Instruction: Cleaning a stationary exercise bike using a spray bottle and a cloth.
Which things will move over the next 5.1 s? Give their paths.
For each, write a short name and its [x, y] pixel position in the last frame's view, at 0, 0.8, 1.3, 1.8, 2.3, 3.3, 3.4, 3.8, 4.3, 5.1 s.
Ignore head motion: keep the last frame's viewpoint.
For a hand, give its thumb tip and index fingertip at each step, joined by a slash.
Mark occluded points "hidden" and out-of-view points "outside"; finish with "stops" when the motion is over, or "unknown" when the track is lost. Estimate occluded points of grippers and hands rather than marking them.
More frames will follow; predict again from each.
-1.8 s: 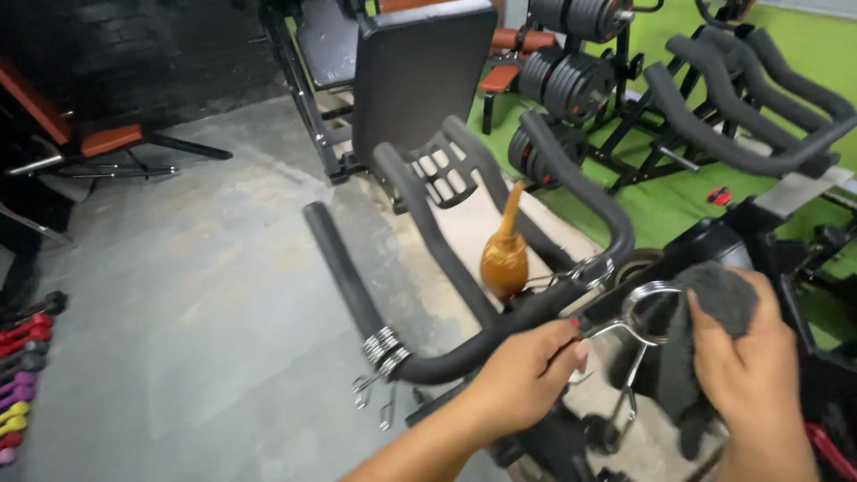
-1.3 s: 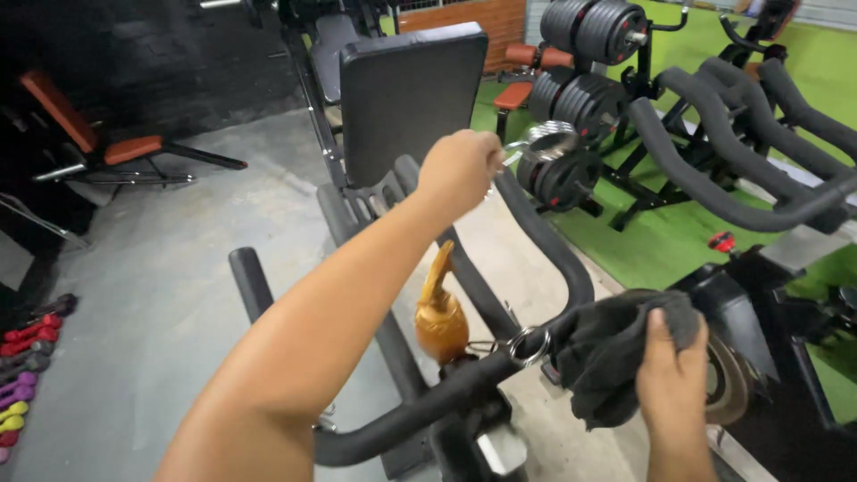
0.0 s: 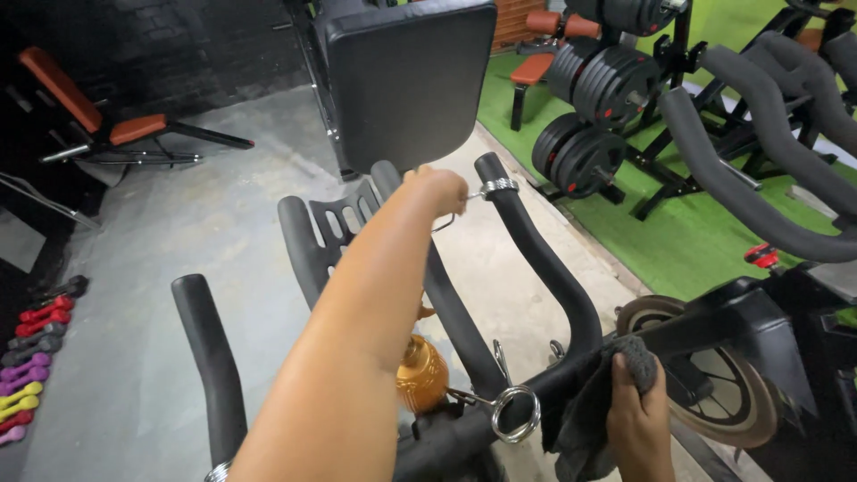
dark gray cloth: [592, 408] [583, 410] [582, 416] [575, 415] [577, 423] [551, 260] [546, 254] [497, 186] [515, 225] [558, 277]
chrome spring collar: [494, 190] [514, 229] [511, 233] [510, 227] [507, 231] [482, 237] [480, 236] [464, 200] [473, 203] [502, 263]
left hand: [461, 211]/[464, 205] [485, 220]/[481, 220] [471, 252]/[471, 247] [475, 246]/[476, 240] [471, 255]/[469, 245] [379, 252]/[398, 205] [379, 256]/[398, 205] [389, 255]/[411, 206] [387, 248]/[410, 198] [396, 266]/[430, 239]
right hand: [620, 361]/[620, 353] [615, 365]/[609, 357] [608, 368]/[608, 362] [603, 368]/[603, 366] [599, 363]/[602, 356] [500, 225]/[503, 221] [496, 221]/[499, 212] [467, 185]/[495, 167] [498, 204]/[498, 181] [528, 258]/[503, 242]

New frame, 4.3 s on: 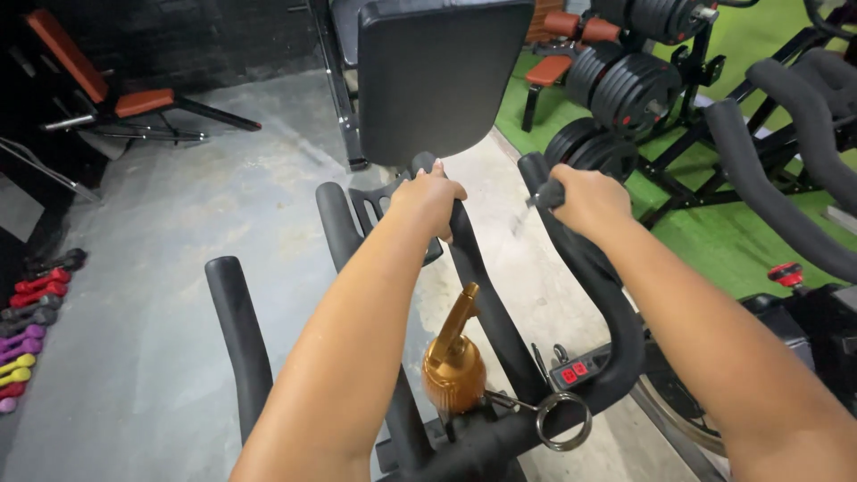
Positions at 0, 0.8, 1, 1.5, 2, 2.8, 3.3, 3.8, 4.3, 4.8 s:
dark gray cloth: [573, 230] [613, 287] [642, 313] [674, 383] outside outside outside outside outside outside
chrome spring collar: [530, 205] [555, 269] [579, 296] [597, 330] [603, 319] stops
chrome spring collar: [560, 420] [560, 420] [560, 420] [560, 420] [560, 434] outside [271, 458] [258, 457] [245, 457] [233, 456]
left hand: [439, 246]/[464, 195] [462, 268]/[496, 242] [473, 271]/[506, 243] [548, 355]/[603, 331] [537, 459]/[582, 424] outside outside/[221, 480] outside outside outside
right hand: [557, 208]/[558, 183] [583, 265]/[556, 247] [608, 292]/[579, 271] [639, 342]/[595, 311] outside/[568, 420] outside [395, 416]/[394, 400] [222, 477]/[228, 453] outside/[176, 469] [244, 449]/[228, 423]

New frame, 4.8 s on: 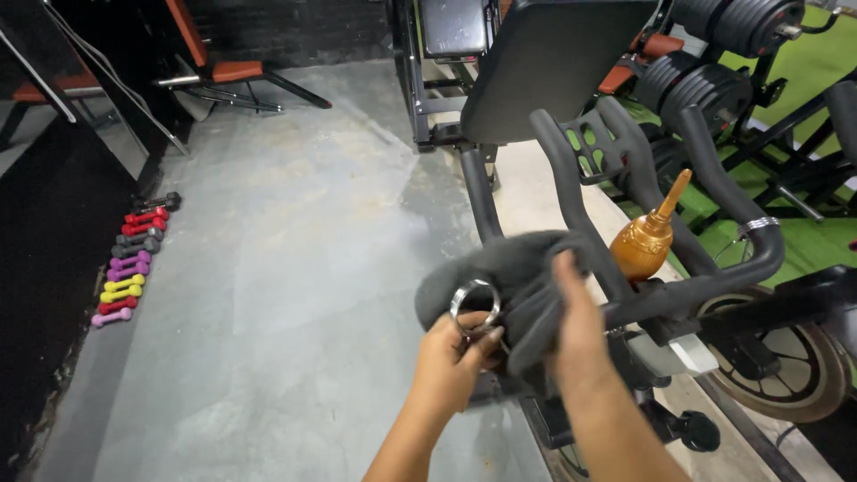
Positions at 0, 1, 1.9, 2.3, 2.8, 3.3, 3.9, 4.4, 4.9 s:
dark gray cloth: [516, 295] [472, 339] [485, 324] [508, 395] [498, 347] [484, 389] [483, 367] [530, 424] [531, 411]
chrome spring collar: [474, 308] [444, 305] [445, 306] [468, 317] [455, 290] [387, 272] [449, 293] [486, 313] [407, 273]
left hand: [496, 336]/[493, 323] [442, 310]/[454, 317] [444, 310]/[461, 310] [463, 308]/[478, 322] [475, 303]/[455, 277] [398, 277]/[391, 251] [434, 304]/[464, 283] [460, 302]/[507, 307] [384, 275]/[426, 264]
right hand: [563, 254]/[518, 256] [461, 352]/[467, 309] [474, 336]/[492, 305] [517, 346]/[494, 329] [488, 348]/[495, 316] [481, 357]/[489, 327] [475, 333]/[478, 318] [529, 342]/[509, 378] [542, 343]/[528, 352]

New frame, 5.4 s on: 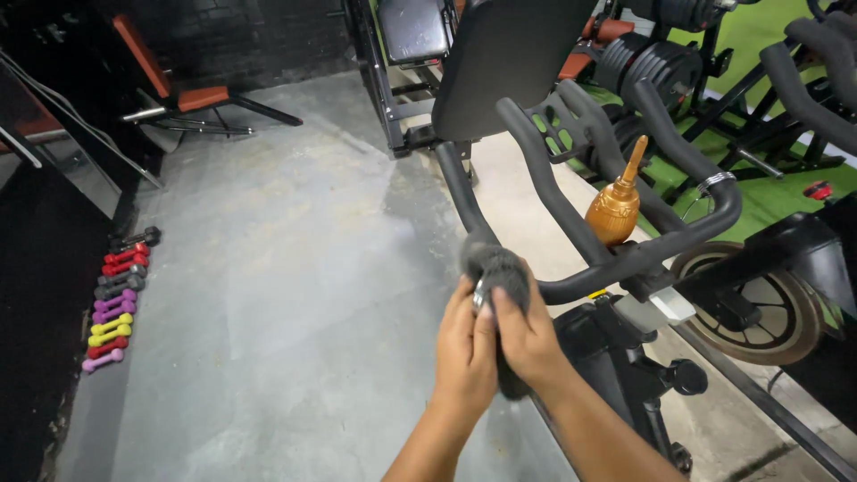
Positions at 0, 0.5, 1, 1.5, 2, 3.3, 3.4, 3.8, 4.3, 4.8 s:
dark gray cloth: [501, 288] [520, 319] [534, 329] [637, 323] [786, 246] [795, 228] [792, 229] [790, 239] [789, 245] [824, 261]
chrome spring collar: [479, 295] [511, 305] [565, 282] [623, 257] [772, 197] [617, 124] [616, 131] [625, 132] [652, 167] [695, 224]
left hand: [485, 307]/[493, 288] [498, 325]/[487, 322] [520, 337]/[505, 342] [588, 297]/[570, 309] [718, 230]/[732, 207] [592, 128]/[595, 128] [592, 137]/[595, 136] [596, 139]/[599, 141] [621, 172]/[623, 169] [658, 211]/[658, 215]
right hand: [496, 294]/[493, 254] [550, 263]/[529, 265] [536, 319]/[541, 273] [696, 234]/[661, 234] [843, 179]/outside [850, 205]/[845, 194] [843, 205]/[837, 196] [844, 215]/[827, 207] [847, 220]/[840, 212] outside

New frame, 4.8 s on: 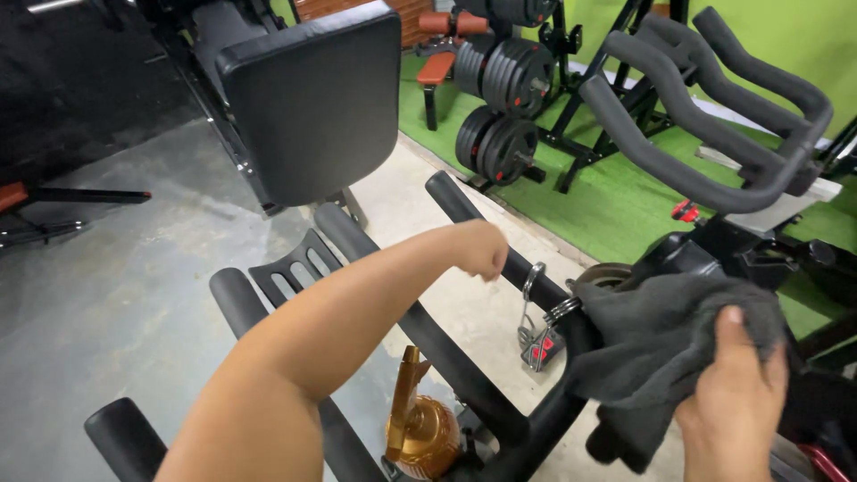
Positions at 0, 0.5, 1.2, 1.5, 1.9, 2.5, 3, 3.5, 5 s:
dark gray cloth: [656, 351] [663, 364] [608, 381] [551, 371] [532, 369] [499, 309] [462, 301] [493, 141] [444, 204]
gold spray bottle: [419, 426] [419, 426] [419, 426] [419, 426] [387, 424] [384, 445] [389, 405] [410, 289] [421, 288]
chrome spring collar: [532, 284] [554, 303] [547, 325] stops
left hand: [487, 277]/[492, 278] [534, 326]/[562, 288] [439, 275]/[496, 244] [310, 413]/[340, 335] [418, 450]/[374, 322] [416, 405]/[430, 334] [429, 355]/[426, 322] [398, 241]/[394, 210] [392, 247]/[390, 222]
right hand: [727, 313]/[726, 294] [715, 341]/[722, 320] [638, 346]/[637, 324] [561, 358]/[561, 337] [537, 345]/[532, 329] [572, 276]/[505, 258] [511, 256]/[460, 251] [485, 116]/[497, 99] [423, 170]/[424, 158]

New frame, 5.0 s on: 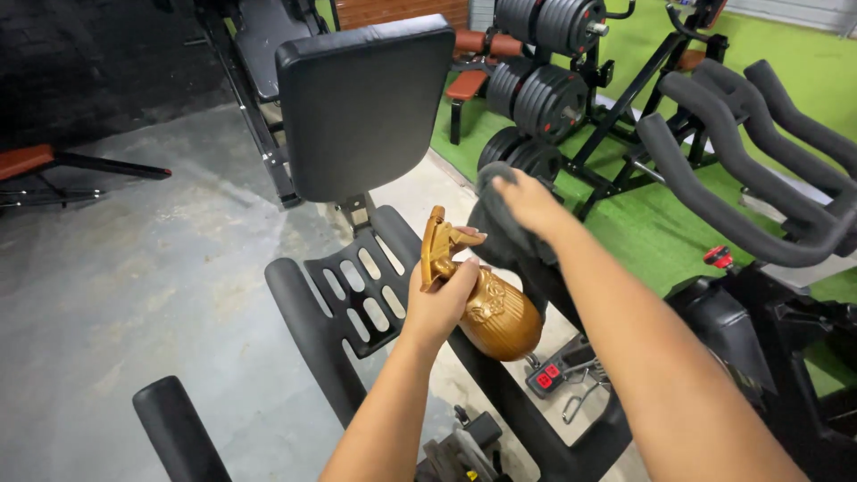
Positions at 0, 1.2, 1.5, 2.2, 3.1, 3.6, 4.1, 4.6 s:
dark gray cloth: [506, 221] [549, 214] [545, 238] [513, 237] [498, 209] [606, 289] [563, 306] [653, 314]
gold spray bottle: [490, 305] [488, 313] [488, 310] [490, 311] [491, 320] [491, 318] [514, 409] outside
left hand: [472, 259]/[472, 233] [474, 263]/[476, 239] [477, 263]/[476, 236] [475, 262]/[474, 239] [479, 270]/[477, 243] [471, 270]/[468, 243] [510, 331]/[507, 291] [497, 452]/[487, 396]
right hand: [493, 184]/[492, 172] [554, 205]/[558, 175] [472, 228]/[478, 214] [557, 302]/[532, 283] [516, 184]/[509, 184] [608, 261]/[601, 254] [563, 295]/[566, 267] [668, 338]/[673, 309]

